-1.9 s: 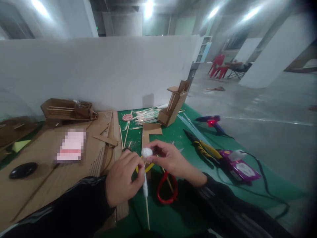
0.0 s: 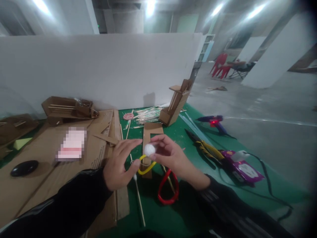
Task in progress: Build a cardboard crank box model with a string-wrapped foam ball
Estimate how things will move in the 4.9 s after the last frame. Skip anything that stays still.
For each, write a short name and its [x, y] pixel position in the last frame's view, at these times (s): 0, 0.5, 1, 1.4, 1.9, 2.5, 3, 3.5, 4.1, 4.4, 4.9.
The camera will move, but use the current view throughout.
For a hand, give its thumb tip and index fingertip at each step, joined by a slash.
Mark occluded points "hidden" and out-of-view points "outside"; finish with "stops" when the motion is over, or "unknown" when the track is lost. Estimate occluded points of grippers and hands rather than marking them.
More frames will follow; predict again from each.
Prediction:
white string-wrapped foam ball: [149, 151] [139, 151] [142, 157] [150, 172] [144, 162] [138, 156] [141, 163] [134, 155] [135, 156] [141, 166] [136, 162]
left hand: [136, 158]/[141, 142] [138, 156]/[139, 146] [140, 160]/[144, 149] [147, 175]/[154, 166] [143, 164]/[145, 154] [137, 157]/[139, 148] [141, 165]/[143, 157] [135, 156]/[133, 151] [135, 160]/[137, 150] [143, 169]/[144, 159] [139, 165]/[135, 160]
right hand: [151, 157]/[152, 141] [145, 158]/[143, 156] [141, 168]/[141, 172] [145, 155]/[147, 160] [152, 149]/[154, 156] [135, 167]/[141, 178] [144, 151]/[147, 158] [138, 163]/[139, 173] [136, 161]/[139, 167] [141, 156]/[146, 163] [138, 152]/[143, 160]

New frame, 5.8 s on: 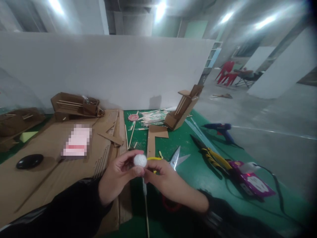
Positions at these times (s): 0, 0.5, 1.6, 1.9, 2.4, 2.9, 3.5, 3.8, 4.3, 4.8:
white string-wrapped foam ball: [140, 161] [143, 177] [135, 167] [142, 177] [138, 165] [137, 164] [142, 178] [140, 174] [135, 165] [136, 167]
left hand: [143, 168]/[143, 154] [144, 179]/[146, 167] [134, 170]/[137, 160] [143, 181]/[145, 171] [140, 168]/[139, 158] [136, 166]/[137, 157] [141, 180]/[143, 171] [143, 176]/[140, 170] [137, 167]/[136, 157] [136, 169]/[138, 160]
right hand: [138, 171]/[145, 181] [147, 161]/[148, 167] [140, 175]/[139, 183] [144, 164]/[147, 171] [140, 174]/[141, 182] [137, 176]/[141, 188] [143, 164]/[147, 171] [146, 160]/[150, 168] [138, 175]/[140, 185] [142, 170]/[144, 175]

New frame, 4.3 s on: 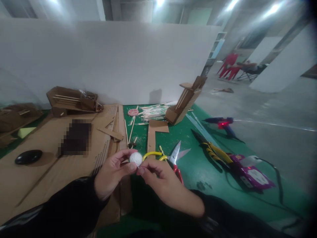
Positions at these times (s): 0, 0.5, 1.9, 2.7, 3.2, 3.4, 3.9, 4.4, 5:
white string-wrapped foam ball: [136, 159] [136, 162] [137, 165] [139, 163] [137, 164] [139, 166] [140, 169] [142, 173] [137, 165]
left hand: [138, 162]/[137, 152] [136, 164]/[138, 155] [136, 164]/[141, 157] [139, 162]/[144, 158] [132, 160]/[138, 153] [135, 161]/[142, 157] [140, 170]/[143, 162] [145, 173]/[146, 165] [134, 164]/[141, 155]
right hand: [138, 169]/[141, 179] [143, 164]/[145, 170] [138, 165]/[143, 170] [143, 167]/[144, 174] [137, 167]/[142, 174] [141, 162]/[144, 167] [143, 159]/[147, 163] [143, 155]/[146, 163] [135, 175]/[138, 178]

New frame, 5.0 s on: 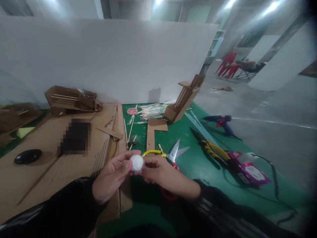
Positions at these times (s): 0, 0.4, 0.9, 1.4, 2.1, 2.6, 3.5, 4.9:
white string-wrapped foam ball: [136, 163] [142, 171] [138, 163] [137, 166] [144, 175] [136, 162] [141, 174] [141, 173]
left hand: [133, 161]/[140, 153] [141, 170]/[145, 165] [137, 162]/[140, 155] [132, 163]/[140, 156] [142, 172]/[146, 167] [133, 158]/[134, 154] [142, 168]/[143, 162] [139, 169]/[141, 159]
right hand: [134, 172]/[137, 175] [143, 156]/[147, 163] [142, 164]/[145, 169] [134, 173]/[139, 177] [145, 155]/[149, 161] [137, 176]/[139, 184] [145, 165]/[145, 168] [145, 169]/[150, 169]

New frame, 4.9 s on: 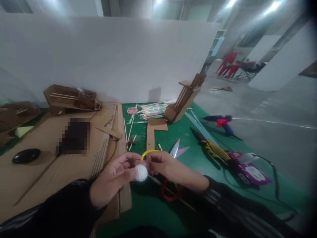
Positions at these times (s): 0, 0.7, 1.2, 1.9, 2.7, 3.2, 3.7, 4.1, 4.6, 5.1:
white string-wrapped foam ball: [141, 173] [135, 163] [133, 160] [141, 173] [129, 156] [138, 153] [147, 147] [148, 146] [148, 147] [148, 148]
left hand: [138, 169]/[141, 159] [137, 160]/[139, 154] [132, 157]/[132, 152] [144, 170]/[144, 166] [128, 159]/[129, 152] [103, 139]/[103, 125] [94, 122]/[83, 114] [94, 120]/[88, 117] [94, 124]/[89, 118] [96, 124]/[89, 119]
right hand: [145, 169]/[150, 170] [141, 163]/[143, 169] [133, 170]/[137, 175] [142, 148]/[150, 157] [139, 164]/[131, 150] [136, 156]/[133, 154] [146, 148]/[141, 146] [147, 148]/[141, 146] [146, 150]/[141, 146] [147, 151]/[142, 148]

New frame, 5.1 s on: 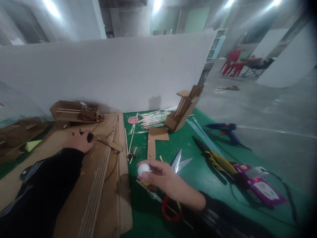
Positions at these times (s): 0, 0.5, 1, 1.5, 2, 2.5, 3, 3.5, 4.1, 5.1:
white string-wrapped foam ball: [144, 171] [145, 174] [136, 163] [137, 167] [147, 188] [145, 182] [140, 171] [144, 181] [143, 177] [146, 185]
left hand: [97, 139]/[91, 134] [130, 179]/[136, 155] [134, 169]/[137, 158] [134, 171]/[138, 156] [147, 189]/[153, 180] [146, 183]/[148, 174] [140, 174]/[140, 162] [144, 182]/[148, 172] [144, 180]/[144, 169] [147, 187]/[149, 177]
right hand: [141, 176]/[138, 169] [141, 181]/[139, 176] [142, 171]/[144, 179] [141, 174]/[143, 181] [145, 167]/[149, 175] [148, 166]/[152, 176] [140, 185]/[140, 193] [148, 170]/[150, 177] [145, 182]/[146, 188] [148, 169]/[152, 177]

